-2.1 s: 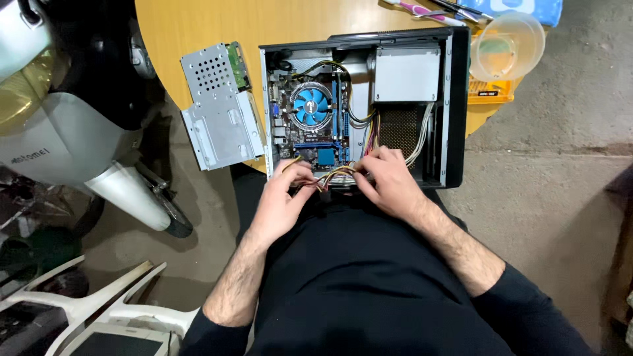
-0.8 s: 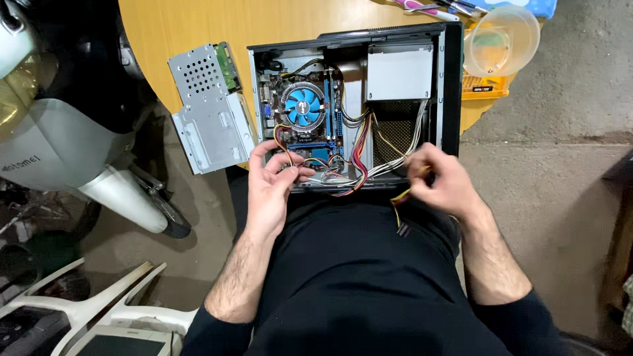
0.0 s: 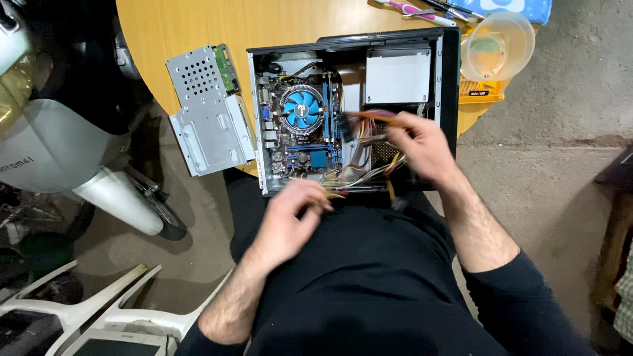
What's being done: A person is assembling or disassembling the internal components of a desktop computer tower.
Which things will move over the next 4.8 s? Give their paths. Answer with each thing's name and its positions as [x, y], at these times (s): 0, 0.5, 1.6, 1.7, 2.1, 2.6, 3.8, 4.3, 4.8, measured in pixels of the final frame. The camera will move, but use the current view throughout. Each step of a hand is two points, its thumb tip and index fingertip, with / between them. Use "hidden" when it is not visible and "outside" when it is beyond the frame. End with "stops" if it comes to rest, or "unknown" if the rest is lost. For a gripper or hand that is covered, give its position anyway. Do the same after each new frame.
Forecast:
thick multicolored motherboard power cable: [378, 119] [362, 162] [330, 139] [329, 137] [324, 138] [371, 165] [365, 156] [363, 166] [348, 163]
thin power cable with black connectors: [392, 183] [384, 211] [417, 177] [417, 177] [417, 193] [411, 189] stops
left hand: [318, 207]/[328, 207] [363, 204]/[361, 158] [324, 151]/[335, 142] [322, 151]/[331, 138] [313, 153]/[311, 134] [358, 188]/[355, 166] [349, 158]/[358, 134] [348, 154]/[353, 140] [339, 140]/[346, 129]
right hand: [386, 132]/[383, 134] [370, 209]/[358, 192] [335, 216]/[322, 201] [349, 209]/[347, 201] [420, 216]/[430, 215] [391, 199]/[399, 157] [352, 142]/[345, 141] [361, 139]/[349, 124] [345, 147]/[343, 131]

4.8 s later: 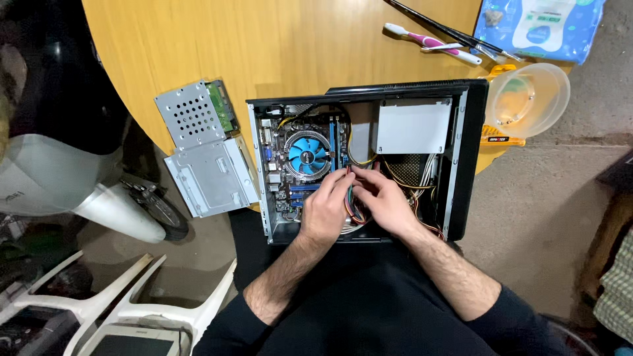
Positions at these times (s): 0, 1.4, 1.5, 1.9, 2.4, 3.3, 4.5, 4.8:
thick multicolored motherboard power cable: [354, 210] [350, 209] [348, 209] [340, 206] [339, 205] [349, 204] [348, 198] [345, 197]
left hand: [345, 186]/[352, 175] [342, 184]/[351, 177] [345, 181]/[350, 175] [347, 183]/[347, 173] [347, 182]/[344, 173] [352, 182]/[349, 163] [340, 174]/[337, 161] [342, 176]/[337, 161]
right hand: [351, 190]/[349, 170] [357, 193]/[350, 178] [357, 192]/[348, 176] [348, 203]/[344, 179] [338, 220]/[340, 187] [338, 212]/[351, 174] [338, 201]/[350, 168] [338, 206]/[349, 171]

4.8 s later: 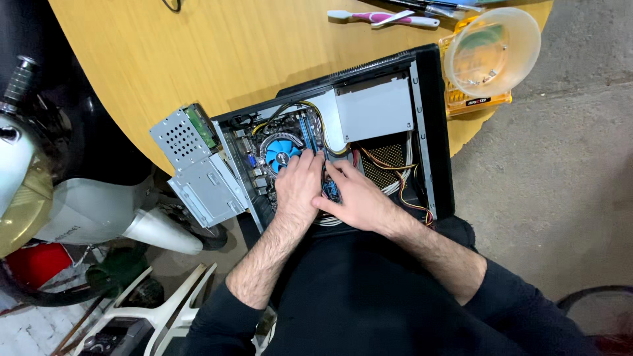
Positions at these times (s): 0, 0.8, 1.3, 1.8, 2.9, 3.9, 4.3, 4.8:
thick multicolored motherboard power cable: [330, 190] [331, 192] [335, 203] stops
thin power cable with black connectors: [407, 202] [407, 202] [411, 205] [430, 224] [424, 265] [389, 232] [414, 213] [434, 262]
thin looped power cable with connectors: hidden hidden [398, 239] [397, 255] [352, 292] [367, 303] [360, 302] [360, 288]
left hand: [327, 170]/[320, 156] [326, 176]/[320, 154] [373, 237]/[376, 220] [392, 241]/[390, 219] [371, 262]/[372, 235] [384, 263]/[391, 257] [370, 293]/[355, 232] [355, 264]/[335, 219]
right hand: [312, 202]/[326, 164] [320, 213]/[329, 175] [419, 234]/[434, 227] [419, 234]/[437, 216] [420, 248]/[397, 223] [396, 247]/[379, 215] [425, 231]/[418, 243] [386, 247]/[399, 238]

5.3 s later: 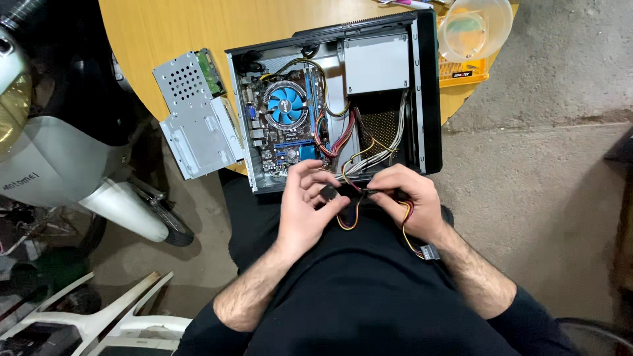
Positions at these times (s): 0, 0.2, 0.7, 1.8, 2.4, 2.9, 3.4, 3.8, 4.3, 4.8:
metal drive cage with drives: [197, 115] [197, 115] [197, 115] [197, 115] [197, 115] [194, 120] [152, 133] [257, 127] [319, 132] [323, 143]
thin power cable with black connectors: [407, 220] [411, 224] [438, 214] [321, 188] hidden hidden hidden hidden hidden hidden
thin looped power cable with connectors: [348, 222] [336, 215] [322, 179] [280, 193] hidden hidden hidden hidden hidden hidden
left hand: [345, 199]/[318, 161] [336, 189]/[341, 176] [320, 205]/[321, 180] [286, 236]/[281, 219] [207, 152]/[210, 164] [204, 153]/[199, 154] [176, 182]/[150, 175] [214, 188]/[221, 173] [264, 180]/[269, 154] [276, 178]/[282, 154]
right hand: [369, 194]/[369, 186] [367, 208]/[364, 197] [404, 158]/[387, 161] [343, 191]/[337, 173] [205, 195]/[203, 150] [193, 151]/[221, 109] [188, 140]/[209, 105] [305, 142]/[300, 112] [372, 154]/[355, 122] [379, 156]/[356, 139]

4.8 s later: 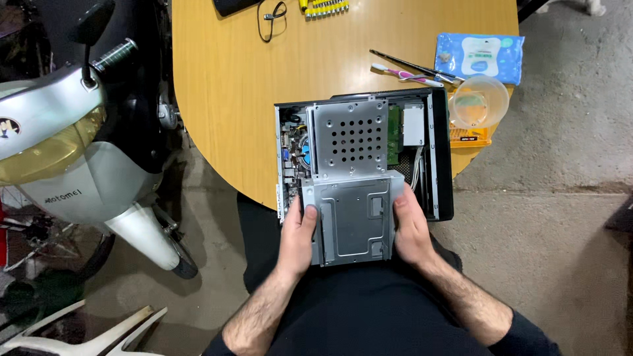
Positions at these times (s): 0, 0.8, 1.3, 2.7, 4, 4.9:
metal drive cage with drives: [351, 180] [362, 180] [366, 186] [386, 204] [383, 160] [389, 156]
left hand: [309, 206]/[312, 188] [351, 204]/[332, 176] [341, 203]/[336, 187] [379, 236]/[336, 184] [376, 163]/[365, 163] [386, 154]/[372, 155]
right hand: [400, 194]/[380, 179] [405, 222]/[408, 182] [417, 226]/[420, 182] [406, 225]/[388, 167] [400, 191]/[430, 160] [394, 194]/[418, 163]

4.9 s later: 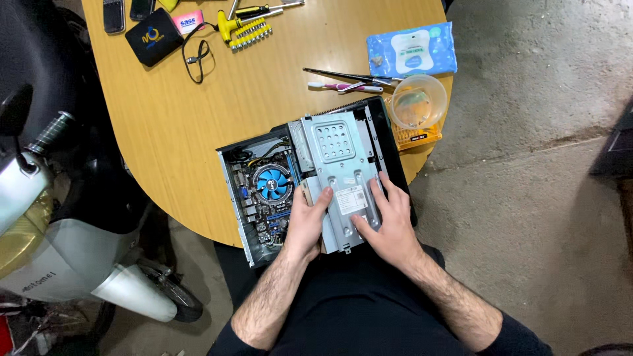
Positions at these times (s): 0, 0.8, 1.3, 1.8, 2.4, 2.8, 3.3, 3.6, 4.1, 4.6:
thin looped power cable with connectors: hidden [279, 261] [279, 261] [279, 261] [279, 261] [279, 261] [279, 261] [279, 261] [301, 261] hidden
left hand: [333, 184]/[323, 184] [366, 200]/[336, 180] [360, 204]/[332, 181] [350, 207]/[325, 187] [351, 210]/[326, 187] [343, 208]/[324, 185] [340, 194]/[328, 182] [333, 189]/[326, 183] [331, 228]/[318, 184] [331, 243]/[331, 243]
right hand: [353, 217]/[372, 179] [373, 204]/[368, 175] [386, 200]/[368, 179] [380, 200]/[363, 178] [357, 217]/[357, 182] [355, 218]/[356, 184] [392, 199]/[383, 187] [384, 202]/[381, 184] [333, 257]/[327, 237] [336, 241]/[332, 241]

